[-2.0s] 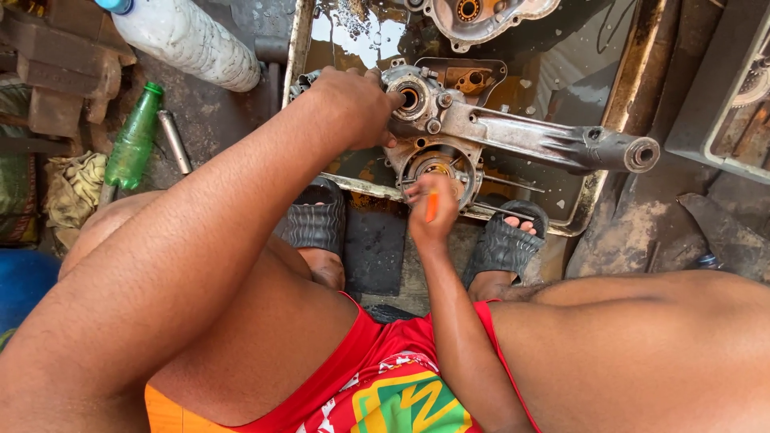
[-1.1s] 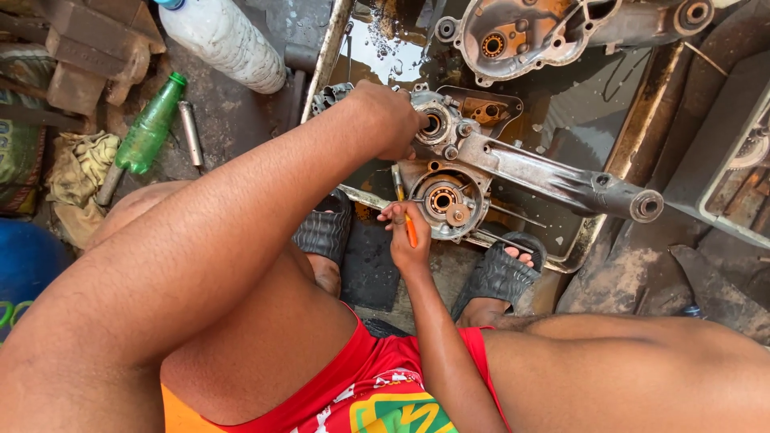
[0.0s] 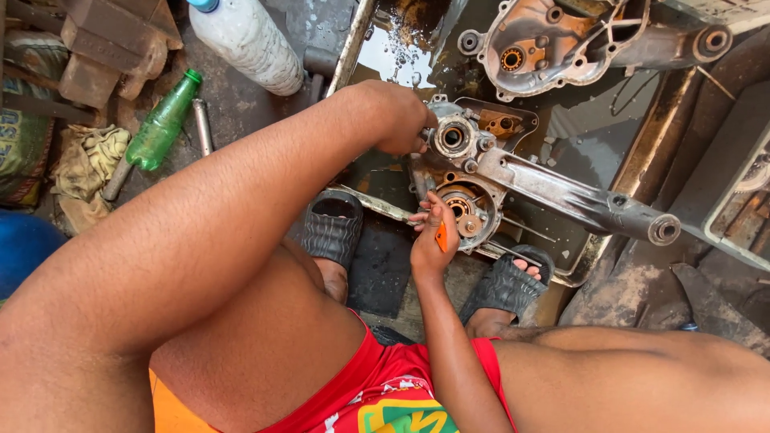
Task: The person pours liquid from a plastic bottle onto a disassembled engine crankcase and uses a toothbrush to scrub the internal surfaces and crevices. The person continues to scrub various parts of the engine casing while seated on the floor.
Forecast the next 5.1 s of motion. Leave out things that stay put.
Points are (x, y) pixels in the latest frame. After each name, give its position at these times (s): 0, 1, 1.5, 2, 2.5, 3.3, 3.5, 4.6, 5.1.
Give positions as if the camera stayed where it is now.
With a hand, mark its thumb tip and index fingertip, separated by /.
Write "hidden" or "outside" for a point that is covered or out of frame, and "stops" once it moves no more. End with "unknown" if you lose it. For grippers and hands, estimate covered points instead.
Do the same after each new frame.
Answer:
orange-handled brush: (439, 226) (443, 205) (433, 220) (411, 173) (389, 176) (399, 189) (393, 189) (408, 184) (400, 179)
small metal part: hidden hidden hidden (395, 111) (407, 113) (403, 113) (402, 113) (407, 107) (414, 107)
left hand: (427, 144)/(420, 128) (410, 160)/(410, 140) (376, 128)/(376, 113) (376, 131)/(380, 122) (396, 123)/(400, 121) (373, 140)/(376, 137) (372, 139)/(378, 138) (386, 130)/(403, 102) (394, 129)/(427, 98)
right hand: (441, 209)/(432, 195) (432, 189)/(423, 178) (419, 205)/(414, 196) (410, 164)/(410, 145) (387, 160)/(381, 145) (397, 178)/(397, 157) (394, 179)/(395, 157) (407, 169)/(408, 151) (395, 166)/(397, 147)

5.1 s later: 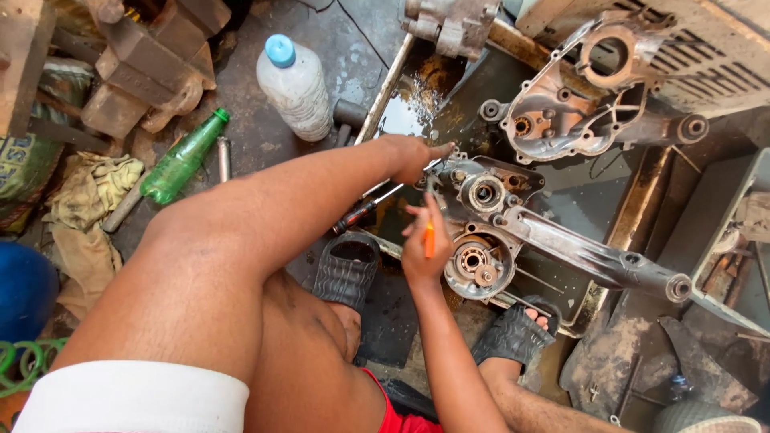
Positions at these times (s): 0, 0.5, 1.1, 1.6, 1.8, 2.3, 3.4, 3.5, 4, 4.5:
orange-handled brush: (430, 225) (439, 230) (516, 264) (557, 219) (548, 231) (597, 193) (553, 169) (554, 170) (540, 179) (550, 164)
left hand: (418, 177)/(450, 151) (413, 177)/(420, 170) (449, 165)/(446, 159) (463, 173)/(460, 172) (463, 168)/(453, 164) (473, 168)/(452, 166) (467, 175)/(476, 168) (467, 173)/(478, 166) (469, 173)/(482, 166) (470, 170)/(485, 163)
right hand: (426, 213)/(428, 195) (440, 223)/(439, 201) (529, 255)/(505, 238) (540, 211)/(545, 225) (531, 231)/(536, 227) (584, 184)/(576, 195) (540, 161)/(536, 178) (541, 163)/(533, 177) (529, 171)/(536, 187) (548, 151)/(534, 166)

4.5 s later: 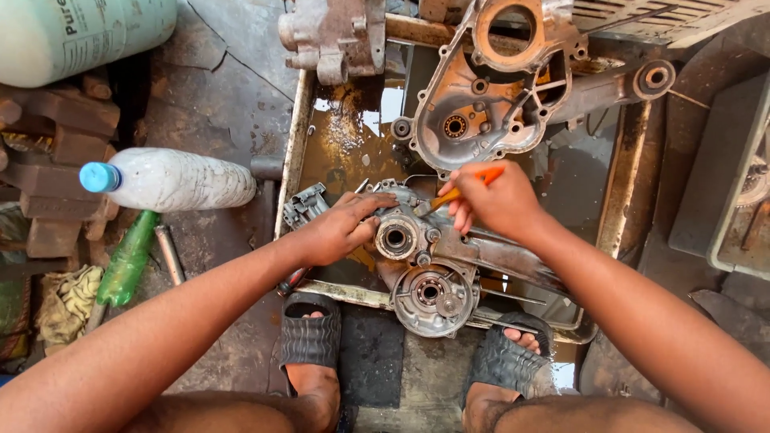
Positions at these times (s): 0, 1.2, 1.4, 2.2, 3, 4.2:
orange-handled brush: (463, 189) (466, 194) (472, 194) (515, 263) (530, 288) (534, 287)
left hand: (375, 217)/(397, 201) (375, 217)/(397, 201) (377, 222)/(396, 205) (383, 271)/(435, 233) (366, 247)/(410, 216) (345, 295)/(385, 245)
right hand: (457, 176)/(447, 194) (457, 198)/(463, 221) (459, 195)/(463, 222) (508, 261)/(508, 279) (520, 286)/(511, 300) (521, 287)/(512, 281)

